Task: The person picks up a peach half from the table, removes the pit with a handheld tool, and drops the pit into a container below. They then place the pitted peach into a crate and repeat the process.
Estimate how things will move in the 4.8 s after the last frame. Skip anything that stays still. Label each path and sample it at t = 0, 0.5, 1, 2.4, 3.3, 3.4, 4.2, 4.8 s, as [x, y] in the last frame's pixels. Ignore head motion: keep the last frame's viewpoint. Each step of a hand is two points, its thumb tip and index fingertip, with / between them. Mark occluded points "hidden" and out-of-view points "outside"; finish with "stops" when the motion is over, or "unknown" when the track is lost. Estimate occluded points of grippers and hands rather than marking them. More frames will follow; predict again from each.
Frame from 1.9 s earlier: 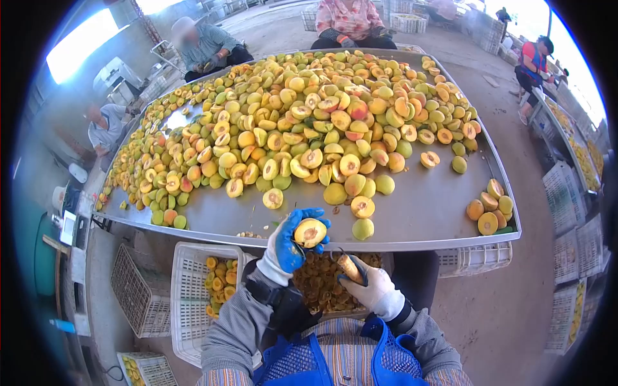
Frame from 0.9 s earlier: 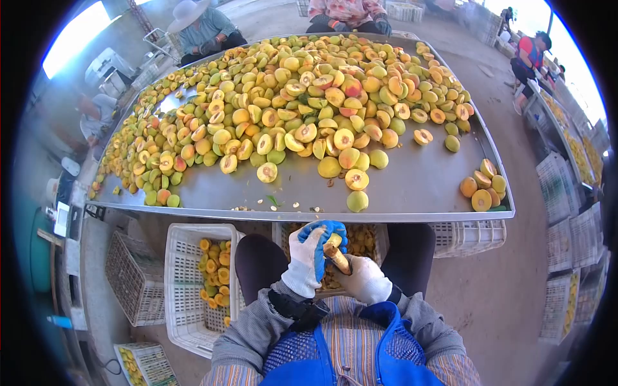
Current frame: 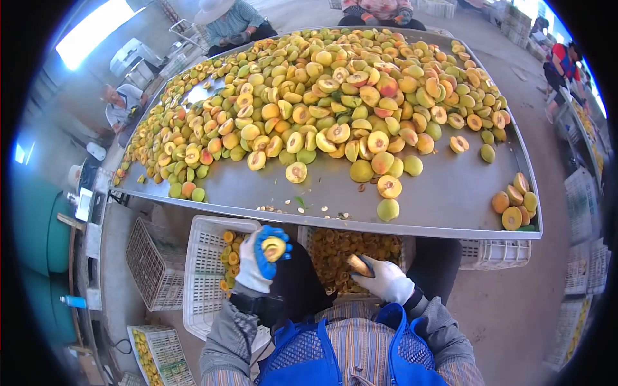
wooden-handled pitting tool: [358, 264] [383, 275] [371, 276] [354, 278] [357, 283] [370, 281] [381, 258] [362, 266]
yellow peach half: [361, 171] [361, 171] [365, 170] [348, 261] [299, 259] [228, 241] hidden hidden
green-yellow peach half: [388, 209] [388, 209] [388, 209] [388, 209] [388, 209] [388, 209] [349, 225] [348, 257]
left hand: [262, 228]/[278, 233] [268, 234]/[275, 235] [369, 188]/[365, 160] [344, 240]/[350, 249] [282, 230]/[308, 254] [263, 254]/[245, 243] [332, 202]/[360, 204] [344, 241]/[362, 242]
right hand: [355, 279]/[361, 260] [387, 285]/[392, 271] [379, 286]/[383, 271] [348, 298]/[352, 287] [352, 305]/[354, 298] [367, 295]/[372, 287] [372, 271]/[380, 247] [358, 280]/[363, 261]

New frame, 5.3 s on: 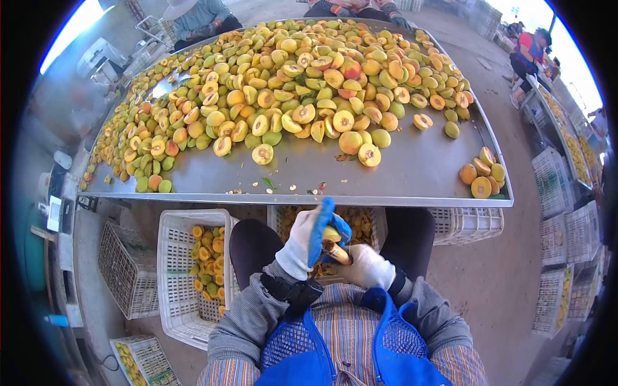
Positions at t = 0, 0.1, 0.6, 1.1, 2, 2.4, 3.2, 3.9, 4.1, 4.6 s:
wooden-handled pitting tool: [337, 253] [339, 254] [344, 253] [335, 256] [336, 240] [340, 239] [342, 260] [339, 264] [338, 266] [335, 275]
green-yellow peach half: [330, 234] [334, 238] [199, 227] hidden hidden hidden hidden hidden hidden hidden
red-blushed peach half: [318, 131] [318, 131] [318, 131] [318, 124] [315, 224] [320, 224] [330, 239] [328, 247] [334, 254] [329, 249]
left hand: [328, 202]/[343, 231] [339, 207]/[345, 239] [243, 238]/[228, 231] [322, 142]/[314, 126] [301, 203]/[320, 200] [292, 199]/[326, 203] [316, 201]/[343, 236] [324, 209]/[346, 244] [346, 222]/[347, 254] [316, 204]/[342, 240]
right hand: [333, 269]/[338, 263] [340, 268]/[346, 262] [354, 263]/[355, 253] [349, 262]/[345, 249] [336, 255]/[342, 231] [336, 254]/[344, 229] [330, 285]/[327, 277] [329, 283]/[329, 276] [331, 283]/[332, 272] [332, 281]/[335, 270]

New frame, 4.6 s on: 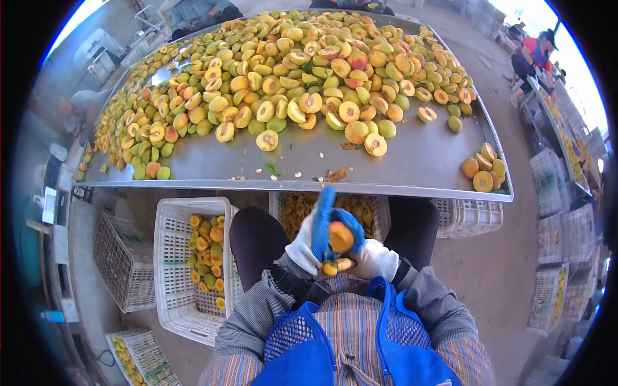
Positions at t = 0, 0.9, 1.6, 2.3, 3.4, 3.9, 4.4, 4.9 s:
wooden-handled pitting tool: [342, 264] [346, 245] [354, 220] [348, 244] [351, 244] [368, 216] [369, 227] [364, 224]
orange-yellow peach half: [356, 132] [366, 126] [334, 200] [347, 222] hidden hidden hidden hidden
yellow-green peach half: [370, 128] [370, 128] [370, 128] [370, 128] [366, 129] [346, 191] [346, 217] [351, 208]
left hand: [327, 189]/[352, 227] [368, 148]/[367, 125] [317, 180]/[343, 180] [327, 187]/[356, 206] [371, 152]/[369, 129] [339, 167]/[359, 171] [346, 197]/[356, 198] [333, 188]/[350, 184]
right hand: [339, 270]/[342, 259] [354, 254]/[356, 244] [351, 235]/[353, 214] [335, 259]/[338, 254] [359, 253]/[359, 243] [362, 229]/[364, 206] [360, 241]/[362, 223] [360, 239]/[367, 216]

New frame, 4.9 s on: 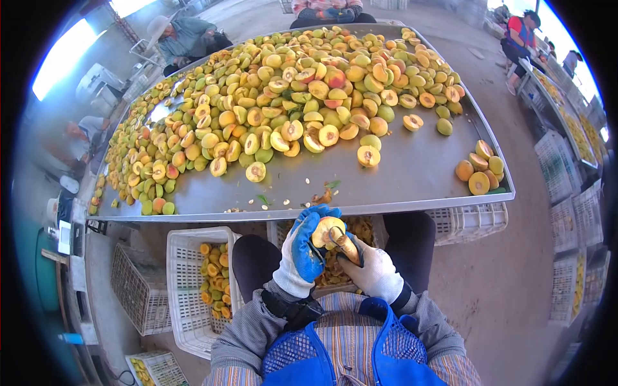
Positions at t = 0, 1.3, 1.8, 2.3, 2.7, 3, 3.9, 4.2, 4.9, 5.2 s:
wooden-handled pitting tool: [346, 246] [331, 261] [340, 261] [368, 229] [350, 232] [353, 238] [332, 265] [338, 262] [347, 252] [350, 240]
yellow-green peach half: [328, 233] [246, 259] hidden hidden hidden hidden hidden hidden hidden hidden
orange peach half: [369, 155] [369, 155] [371, 155] [350, 174] [336, 212] [338, 221] [305, 238] hidden hidden hidden
yellow peach half: [328, 135] [328, 135] [328, 135] [328, 135] [328, 135] [328, 135] [328, 135] [328, 135] [338, 162] [306, 195]
orange peach half: hidden hidden hidden hidden [349, 130] [349, 130] [349, 130] [349, 130] [324, 197] [326, 183]
left hand: [307, 217]/[325, 210] [225, 230]/[250, 248] [366, 161]/[345, 142] [348, 156]/[358, 164] [314, 187]/[338, 192] [309, 193]/[341, 200] [279, 206]/[309, 228] [265, 226]/[253, 215] [344, 168]/[344, 160] [297, 172]/[313, 182]
right hand: [340, 261]/[349, 238] [336, 280]/[339, 273] [345, 272]/[346, 266] [361, 243]/[362, 227] [344, 249]/[353, 222] [346, 251]/[356, 224] [332, 292]/[325, 282] [345, 273]/[349, 264] [353, 261]/[354, 252] [345, 253]/[351, 225]

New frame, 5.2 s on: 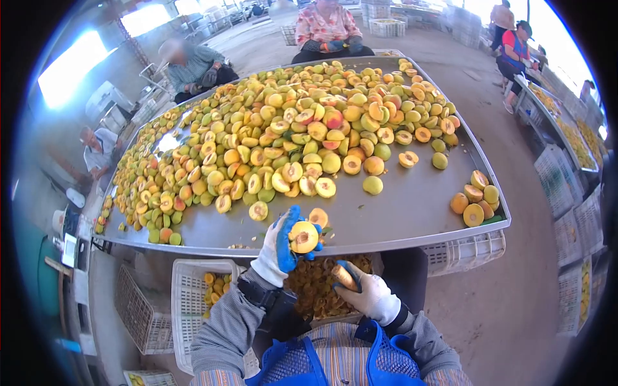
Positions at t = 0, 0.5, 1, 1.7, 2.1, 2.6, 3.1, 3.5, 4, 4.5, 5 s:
wooden-handled pitting tool: [344, 277] [336, 278] [342, 280] [340, 278] [338, 283] [326, 297] [321, 314] [331, 296] [332, 303] [331, 283] [321, 288]
yellow peach half: [303, 236] [319, 265] [328, 267] [327, 270] [324, 277] [314, 280] [301, 288] hidden hidden hidden hidden
orange peach half: [318, 218] [318, 218] [318, 218] [318, 218] [318, 218] [318, 218] [318, 218] [318, 218] [340, 231] [293, 262] [299, 279]
left hand: [294, 216]/[309, 224] [300, 256]/[319, 249] [308, 260]/[326, 251] [314, 264]/[326, 256] [314, 268]/[329, 264] [278, 257]/[314, 278] [283, 261]/[309, 286] [255, 243]/[242, 243] [337, 236]/[338, 219] [276, 243]/[296, 241] [278, 258]/[306, 257]
right hand: [339, 289]/[345, 264] [330, 293]/[343, 269] [335, 294]/[338, 276] [340, 296]/[341, 281] [344, 298]/[344, 281] [319, 316]/[317, 307] [314, 328]/[317, 319] [336, 307]/[338, 294] [336, 312]/[339, 305] [324, 294]/[334, 269] [320, 299]/[325, 279]

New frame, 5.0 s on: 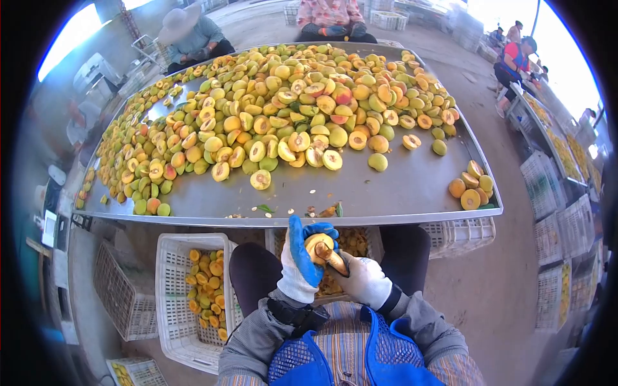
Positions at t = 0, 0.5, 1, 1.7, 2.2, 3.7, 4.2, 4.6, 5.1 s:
wooden-handled pitting tool: [333, 260] [332, 275] [346, 268] [340, 271] [352, 251] [340, 275] [346, 270] [342, 271] [363, 247]
orange peach half: [319, 247] [336, 265] hidden hidden hidden hidden hidden hidden hidden
yellow peach half: [332, 160] [332, 160] [332, 160] [321, 200] [333, 233] [333, 258] hidden hidden hidden
yellow peach half: [314, 157] [314, 157] [314, 157] [314, 157] [314, 157] [314, 157] [314, 157] [329, 170] [337, 211]
left hand: [294, 224]/[321, 225] [321, 230]/[337, 261] [225, 263]/[209, 252] [330, 199]/[324, 191] [300, 206]/[340, 214] [335, 245]/[341, 237] [217, 232]/[199, 229] [329, 176]/[313, 164] [309, 188]/[337, 195]
right hand: [333, 271]/[337, 251] [332, 300]/[326, 294] [346, 281]/[349, 273] [347, 281]/[346, 270] [346, 263]/[354, 239] [339, 290]/[342, 283] [350, 281]/[355, 268] [349, 282]/[350, 272] [356, 257]/[364, 234]

